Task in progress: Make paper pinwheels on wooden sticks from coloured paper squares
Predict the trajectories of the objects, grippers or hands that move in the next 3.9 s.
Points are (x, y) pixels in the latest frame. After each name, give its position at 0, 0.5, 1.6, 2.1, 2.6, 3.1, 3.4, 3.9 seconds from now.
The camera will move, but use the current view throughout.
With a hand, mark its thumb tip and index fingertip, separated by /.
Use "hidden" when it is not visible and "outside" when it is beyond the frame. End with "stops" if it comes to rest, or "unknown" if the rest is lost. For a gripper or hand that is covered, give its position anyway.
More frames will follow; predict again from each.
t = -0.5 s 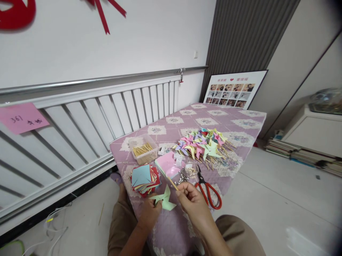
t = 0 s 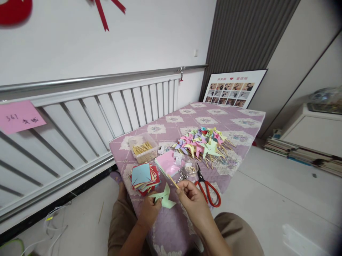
light green paper pinwheel: (164, 197) (158, 194) (149, 202) (148, 202) (149, 202) (153, 198) (158, 192) (162, 188)
thin wooden stick: (175, 184) (177, 186) (155, 199) (155, 200) (154, 200) hidden hidden hidden
left hand: (161, 198)/(163, 198) (157, 193)/(158, 190) (149, 198)/(149, 199) (150, 198)/(149, 199) (148, 200)/(147, 199) (151, 195)/(152, 193) (157, 189)/(156, 181) (161, 187)/(162, 185)
right hand: (175, 188)/(176, 189) (179, 189)/(176, 190) (160, 204)/(159, 207) (159, 204)/(157, 208) (158, 206)/(157, 212) (160, 207)/(159, 211) (162, 200)/(162, 201) (163, 195)/(163, 197)

